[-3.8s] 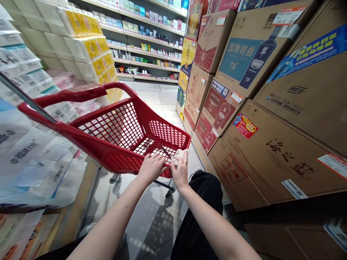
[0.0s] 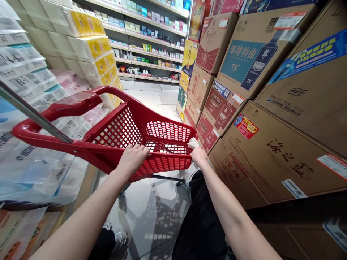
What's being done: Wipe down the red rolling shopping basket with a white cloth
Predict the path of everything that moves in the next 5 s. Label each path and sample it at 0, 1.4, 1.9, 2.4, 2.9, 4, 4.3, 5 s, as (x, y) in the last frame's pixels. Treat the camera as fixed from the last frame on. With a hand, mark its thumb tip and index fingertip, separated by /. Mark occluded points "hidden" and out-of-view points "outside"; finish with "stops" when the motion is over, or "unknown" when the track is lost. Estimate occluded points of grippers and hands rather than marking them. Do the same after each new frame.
white cloth: (193, 144) (170, 152) (187, 153) (191, 153) (181, 150) (158, 154) (156, 157) (156, 154)
left hand: (148, 153)/(146, 155) (151, 151)/(150, 153) (154, 152)/(151, 154) (145, 152)/(143, 152) (137, 150)/(137, 152) (137, 151)/(136, 153) (135, 153)/(135, 155) (127, 151)/(119, 152)
right hand: (195, 152)/(200, 148) (173, 152)/(169, 148) (189, 154)/(189, 153) (193, 153)/(193, 153) (186, 150)/(185, 150) (158, 152)/(161, 150) (152, 156)/(161, 152) (156, 153)/(161, 151)

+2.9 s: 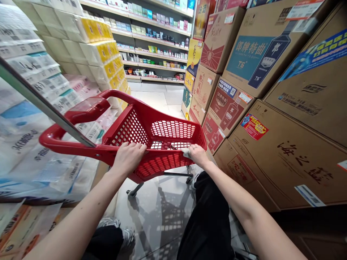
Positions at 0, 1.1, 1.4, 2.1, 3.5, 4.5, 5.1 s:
red rolling shopping basket: (146, 141) (145, 143) (146, 144) (146, 144) (146, 145) (145, 147) (144, 148)
white cloth: (186, 152) (162, 156) (161, 159) (161, 155) (146, 155) (157, 157) (151, 157)
left hand: (142, 151)/(142, 153) (142, 153)/(141, 155) (140, 155)/(140, 156) (132, 153)/(125, 154) (134, 153)/(130, 154) (134, 154)/(129, 154) (131, 156)/(128, 155)
right hand: (190, 152)/(190, 152) (163, 154)/(166, 151) (157, 158)/(165, 154) (161, 155)/(166, 152) (147, 156)/(155, 152) (160, 157)/(164, 153) (153, 158)/(156, 155)

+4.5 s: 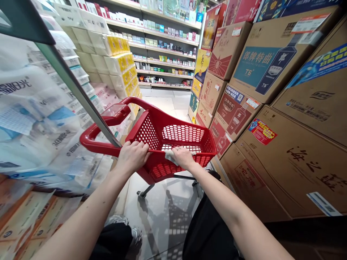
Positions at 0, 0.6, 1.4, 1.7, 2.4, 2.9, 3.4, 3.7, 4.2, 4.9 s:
red rolling shopping basket: (160, 146) (159, 147) (158, 148) (158, 148) (157, 148) (156, 148) (155, 151) (154, 151) (157, 151) (158, 150)
white cloth: (170, 156) (165, 156) (152, 155) (165, 156) (163, 155) (153, 156) (141, 158) (170, 157) (146, 157) (165, 157)
left hand: (151, 152)/(146, 152) (149, 154)/(146, 153) (144, 156)/(142, 152) (142, 157)/(146, 151) (122, 146)/(114, 142) (120, 149)/(113, 145) (119, 152)/(113, 148) (119, 152)/(115, 147) (119, 152)/(113, 148) (122, 150)/(112, 147)
right hand: (172, 156)/(175, 153) (166, 157)/(169, 154) (156, 156)/(157, 154) (168, 157)/(169, 155) (159, 155)/(167, 152) (156, 156)/(157, 153) (142, 157)/(148, 153) (173, 156)/(172, 154) (148, 159)/(150, 151) (165, 158)/(164, 151)

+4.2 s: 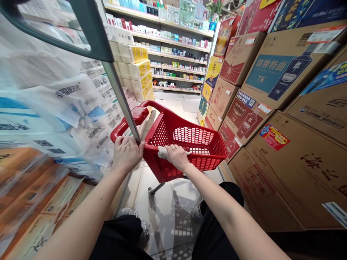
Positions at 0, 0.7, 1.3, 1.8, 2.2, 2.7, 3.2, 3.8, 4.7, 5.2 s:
red rolling shopping basket: (173, 147) (174, 147) (173, 144) (178, 146) (182, 146) (181, 145) (179, 145) (179, 146) (180, 145) (181, 144)
white cloth: (163, 152) (179, 154) (203, 157) (180, 153) (181, 152) (179, 152) (175, 154) (168, 154) stops
left hand: (144, 145)/(138, 142) (146, 143)/(137, 141) (146, 143)/(138, 139) (153, 145)/(147, 141) (160, 144)/(156, 141) (159, 143)/(154, 140) (158, 143)/(149, 145) (160, 143)/(151, 143) (163, 143)/(154, 143) (164, 143)/(155, 144)
right hand: (165, 154)/(166, 148) (180, 154)/(178, 148) (203, 155)/(204, 153) (182, 152)/(182, 149) (181, 150)/(182, 148) (177, 149)/(180, 148) (172, 142)/(171, 145) (168, 150)/(168, 143) (169, 149)/(168, 140) (169, 145)/(168, 142)

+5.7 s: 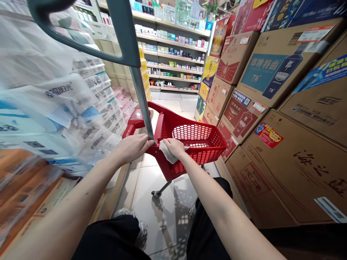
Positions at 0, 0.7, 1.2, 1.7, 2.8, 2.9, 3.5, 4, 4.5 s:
white cloth: (167, 152) (161, 152) (158, 153) (165, 152) (149, 151) (154, 154) (149, 154) (163, 158) (161, 159)
left hand: (153, 142)/(150, 143) (149, 141)/(146, 146) (151, 142)/(148, 146) (146, 138)/(150, 145) (145, 137)/(141, 125) (143, 137)/(140, 125) (141, 134)/(141, 126) (142, 134)/(143, 125) (139, 138)/(146, 136)
right hand: (164, 139)/(165, 145) (159, 139)/(159, 143) (157, 154)/(160, 143) (165, 145)/(166, 148) (153, 141)/(150, 138) (157, 147)/(154, 145) (149, 147)/(152, 142) (164, 154)/(162, 147) (161, 155)/(161, 150)

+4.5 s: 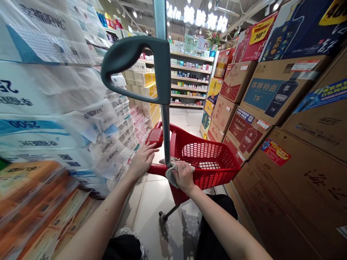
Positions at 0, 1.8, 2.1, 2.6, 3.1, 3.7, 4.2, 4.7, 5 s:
red rolling shopping basket: (187, 161) (195, 154) (194, 154) (195, 151) (193, 151) (186, 150) (182, 150) stops
white cloth: (172, 173) (181, 161) (178, 153) (192, 156) (189, 157) (186, 157) (188, 153) (190, 140) (190, 152)
left hand: (154, 153)/(160, 151) (173, 154)/(176, 147) (172, 151)/(175, 144) (182, 155)/(185, 147) (178, 155)/(175, 162) (172, 156)/(170, 164) (175, 157)/(173, 166) (179, 156)/(178, 162) (178, 156)/(179, 161)
right hand: (172, 170)/(172, 165) (183, 156)/(186, 153) (182, 148)/(184, 148) (189, 151)/(191, 153) unknown

